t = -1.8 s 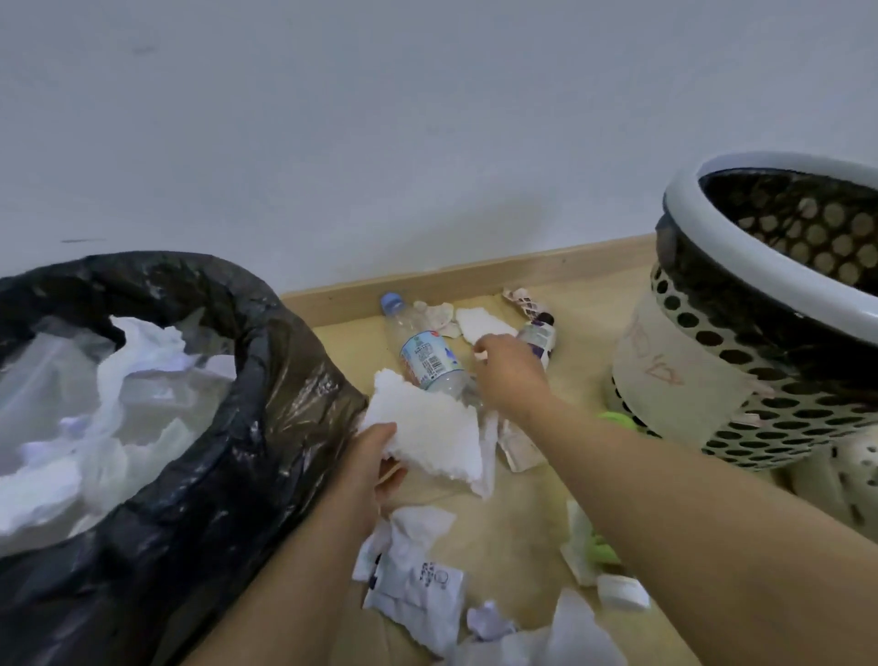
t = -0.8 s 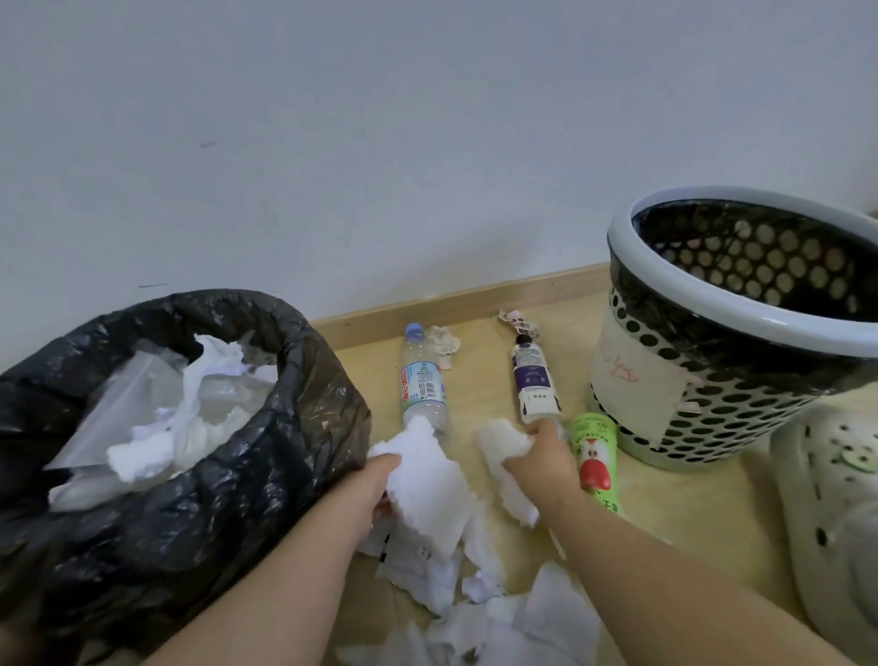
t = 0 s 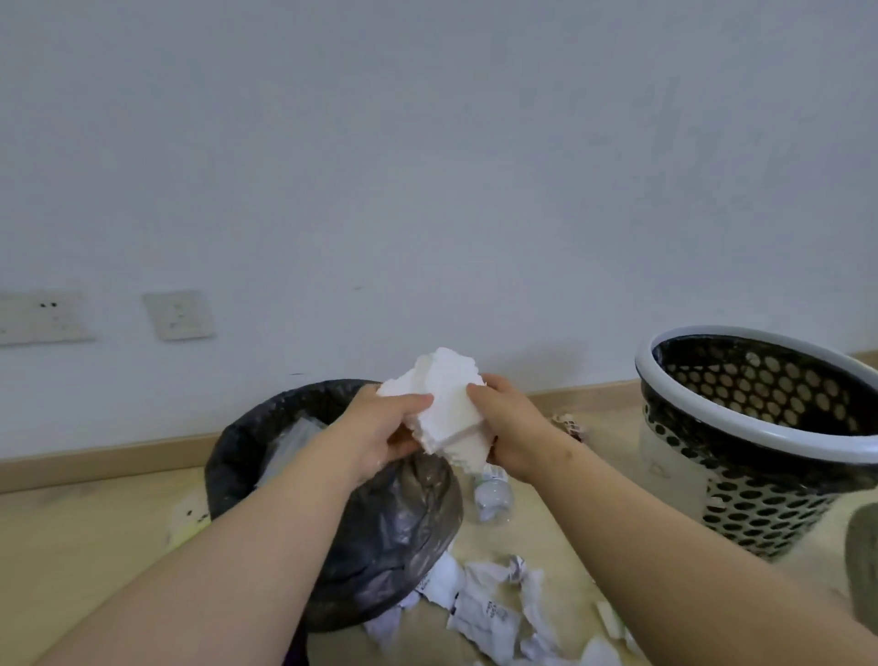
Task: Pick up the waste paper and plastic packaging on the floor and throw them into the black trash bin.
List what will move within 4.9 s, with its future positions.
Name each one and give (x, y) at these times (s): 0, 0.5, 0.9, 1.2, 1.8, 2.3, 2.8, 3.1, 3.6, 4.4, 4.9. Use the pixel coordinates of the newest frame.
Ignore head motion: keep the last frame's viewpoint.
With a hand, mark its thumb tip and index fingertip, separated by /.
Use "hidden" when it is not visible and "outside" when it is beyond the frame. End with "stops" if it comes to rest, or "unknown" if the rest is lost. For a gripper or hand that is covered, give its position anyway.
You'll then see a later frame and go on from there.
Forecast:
large white foam piece: (409, 387) (248, 479) (258, 497) (282, 477) stops
small white foam piece: (453, 398) hidden hidden hidden (315, 457) stops
bunch of white tissues: (590, 655) (590, 655) (590, 655) (590, 655) (590, 655) outside outside outside (508, 655) outside outside
left hand: (432, 396)/(422, 390) (330, 431)/(332, 412) (355, 478)/(344, 481) (352, 431)/(363, 447) outside/(492, 644) outside (415, 592)/(430, 593) outside/(467, 652) (439, 664)/(440, 638) outside outside/(488, 646)
right hand: (466, 391)/(460, 383) (400, 421)/(402, 413) (424, 442)/(415, 443) (467, 461)/(460, 465) outside/(577, 633) outside (580, 633)/(575, 638) (597, 566)/(603, 596) outside outside (618, 654)/(617, 623)

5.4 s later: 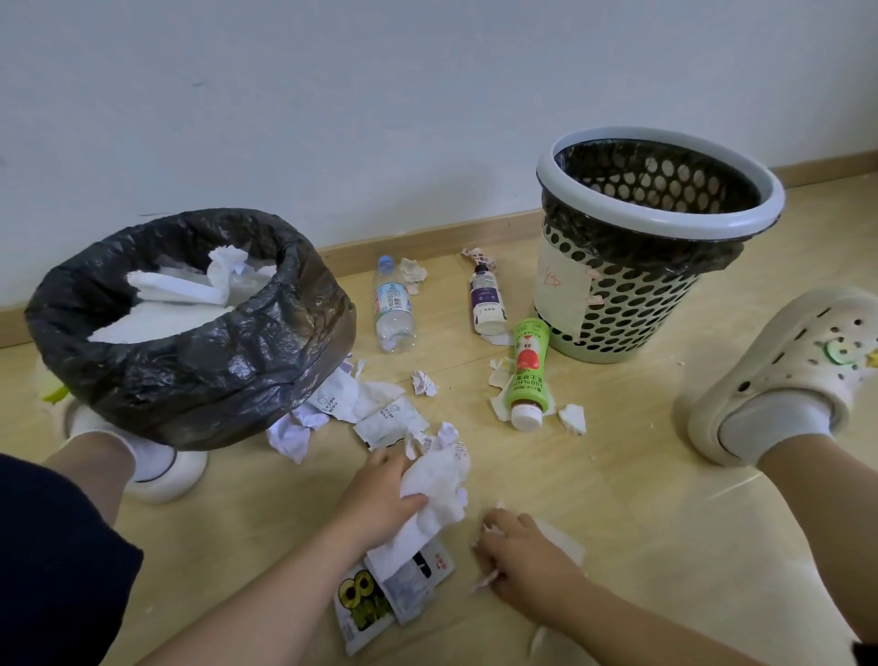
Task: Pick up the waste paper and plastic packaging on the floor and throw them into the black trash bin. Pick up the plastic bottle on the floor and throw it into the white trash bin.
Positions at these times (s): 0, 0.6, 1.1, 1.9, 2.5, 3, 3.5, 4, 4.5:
bunch of white tissues: (428, 501) (404, 396) (236, 242) (218, 314) (223, 326) (180, 309) stops
clear water bottle with blue cap: (392, 303) (392, 303) (392, 303) (392, 303) (392, 303) (392, 303) (392, 303) (391, 281) (415, 327)
green bottle with white cap: (528, 371) (528, 371) (528, 371) (528, 371) (528, 371) (528, 371) (528, 371) (516, 346) (501, 348)
left hand: (426, 486)/(414, 460) (387, 378)/(386, 358) (181, 219)/(175, 193) (154, 309)/(168, 286) (201, 307)/(185, 275) (281, 226)/(288, 207) (419, 338)/(434, 339) (421, 285)/(413, 275) (424, 358)/(425, 348)
right hand: (493, 566)/(483, 557) (434, 368)/(440, 361) (281, 190)/(270, 175) (218, 314)/(219, 285) (231, 300)/(233, 278) (363, 288)/(358, 269) (519, 365)/(518, 348) (498, 393)/(492, 369) (496, 392)/(483, 367)

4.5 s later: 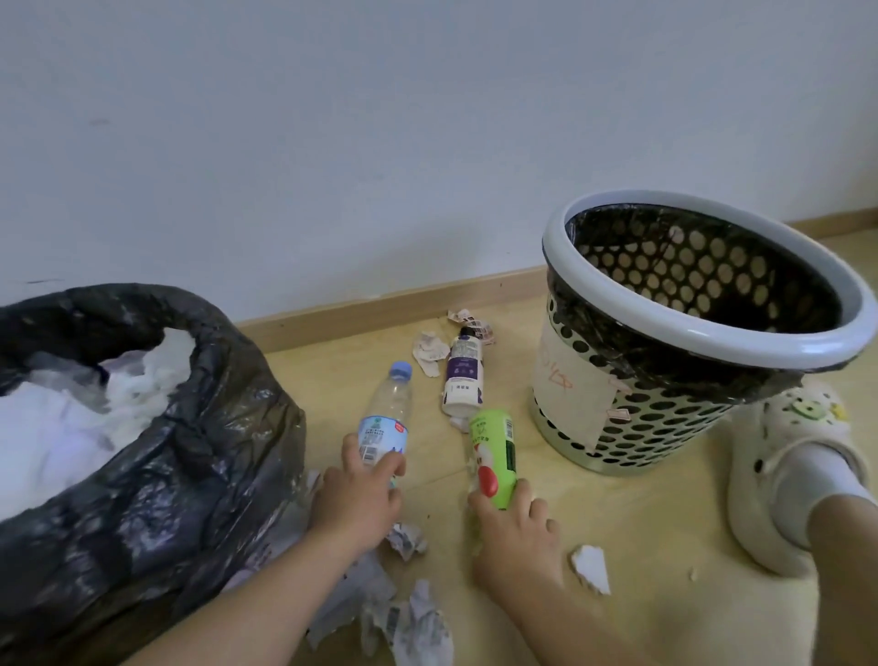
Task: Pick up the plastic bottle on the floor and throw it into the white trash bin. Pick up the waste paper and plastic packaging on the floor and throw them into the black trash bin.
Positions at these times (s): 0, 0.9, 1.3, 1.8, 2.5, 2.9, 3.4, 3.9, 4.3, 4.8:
clear water bottle with blue cap: (384, 426) (422, 383) (395, 394) (454, 405) (833, 52) (759, 177) (685, 305) (685, 307) hidden hidden
green bottle with white cap: (494, 459) (457, 473) (463, 469) (539, 440) (861, 57) (801, 206) (704, 317) (733, 314) (758, 312) (758, 312)
left hand: (394, 481)/(395, 462) (440, 519)/(360, 368) (422, 370)/(377, 361) (510, 341)/(426, 250) outside (788, 153)/(720, 98) (655, 299)/(660, 263) (665, 230)/(675, 184) (501, 317)/(504, 285) (350, 657)/(354, 580)
right hand: (488, 533)/(472, 489) (481, 398)/(501, 372) (460, 388)/(499, 355) (537, 338)/(569, 289) outside (862, 125)/outside (727, 277)/(718, 279) (756, 256)/(745, 231) (636, 273)/(614, 241) (450, 643)/(447, 576)

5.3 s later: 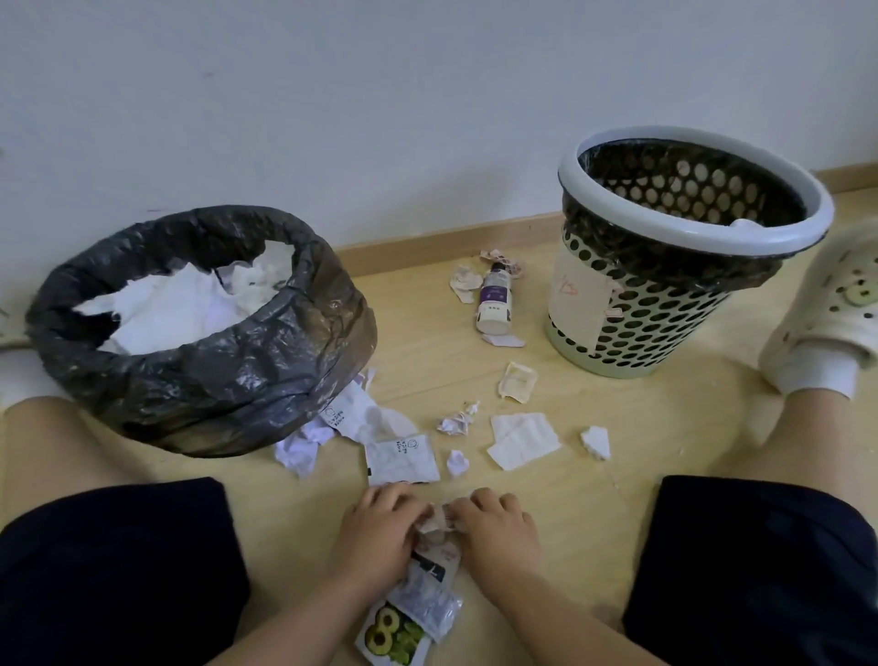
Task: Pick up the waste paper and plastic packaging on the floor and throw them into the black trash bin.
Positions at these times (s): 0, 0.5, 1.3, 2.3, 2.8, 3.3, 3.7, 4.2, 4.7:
black and green snack packet: (409, 611) (411, 624) (453, 574) (468, 545) stops
small clear plastic sachet: (425, 599) (421, 568) (400, 533) (430, 521) stops
small crumpled printed paper: (458, 419) (458, 419) (458, 419) (463, 422) (450, 461) (420, 393) (207, 242) hidden hidden
small white scrap: (595, 441) (595, 441) (595, 441) (578, 455) (556, 489) (498, 397) (337, 257) hidden hidden
left hand: (412, 514)/(434, 486) (436, 566)/(433, 531) (405, 511)/(411, 502) (460, 455)/(474, 436) (435, 472)/(454, 477) (416, 398)/(425, 412) (181, 255)/(211, 260) (190, 296)/(175, 270) (174, 295)/(188, 281)
right hand: (468, 524)/(452, 502) (518, 542)/(487, 491) (507, 565)/(488, 544) (572, 470)/(556, 442) (558, 498)/(546, 470) (497, 408)/(488, 371) (330, 261)/(322, 225) (208, 294)/(214, 246) (238, 284)/(242, 269)

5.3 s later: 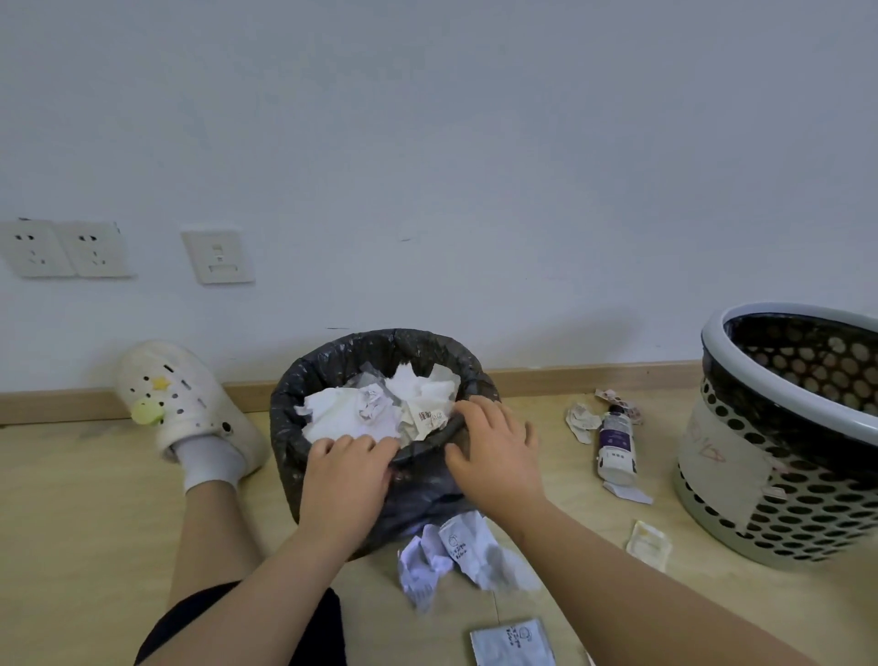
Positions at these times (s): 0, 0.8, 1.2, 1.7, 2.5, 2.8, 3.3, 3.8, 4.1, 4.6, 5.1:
white printed sachet: (512, 645) (512, 645) (536, 657) outside hidden hidden (498, 557) (387, 464) (301, 424) (313, 429) hidden
torn white printed wrapper: (469, 547) (469, 547) (469, 547) (469, 547) (505, 577) (508, 588) (490, 532) (394, 413) (295, 382) (317, 397) (296, 391)
trash bin with black bag: (384, 439) (294, 440) stops
left hand: (399, 465)/(396, 452) (414, 516)/(445, 478) outside/(529, 627) outside/(498, 608) (488, 567)/(477, 544) (491, 578)/(489, 553) (474, 552)/(500, 546) (365, 413)/(354, 390) (261, 383)/(248, 383) (295, 405)/(299, 404) (460, 476)/(466, 465)
right hand: (451, 436)/(449, 398) (508, 510)/(505, 473) outside/(567, 625) outside/(588, 664) (547, 665)/(547, 628) outside/(553, 628) (512, 538)/(512, 524) (407, 424)/(418, 395) (341, 398)/(341, 378) (339, 442)/(330, 417) (511, 532)/(499, 505)

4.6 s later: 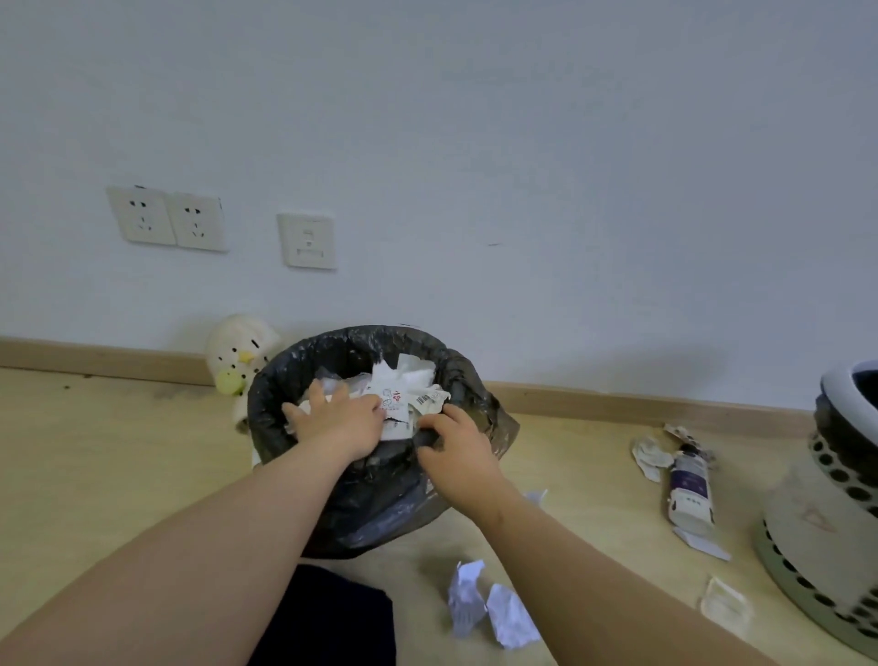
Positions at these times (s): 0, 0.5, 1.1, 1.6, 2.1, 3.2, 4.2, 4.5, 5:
torn white printed wrapper: (391, 394) (368, 383) stops
flat white tissue: outside outside outside outside outside (682, 607) (706, 612) (690, 598) outside
crumpled lavender paper: (491, 607) (491, 607) (521, 619) (513, 646) (533, 641) hidden hidden hidden hidden
twisted lavender paper: (535, 499) (535, 499) (535, 499) (535, 499) (535, 499) (541, 518) (537, 490) (536, 478) (581, 569)
small yellowish plastic tray: (726, 606) (726, 606) (726, 606) (726, 606) (726, 606) (726, 606) (735, 598) (718, 586) (725, 622)
left hand: (377, 402)/(377, 400) (552, 506)/(554, 493) (510, 638)/(513, 573) outside (535, 659)/(528, 640) (563, 569)/(586, 559) (527, 513)/(533, 492) (558, 534)/(535, 535) (558, 635)/(572, 610)
right hand: (422, 447)/(411, 419) (595, 573)/(578, 539) outside outside outside (657, 603)/(657, 575) (682, 611)/(687, 616) (676, 610)/(673, 596) outside/(687, 617)

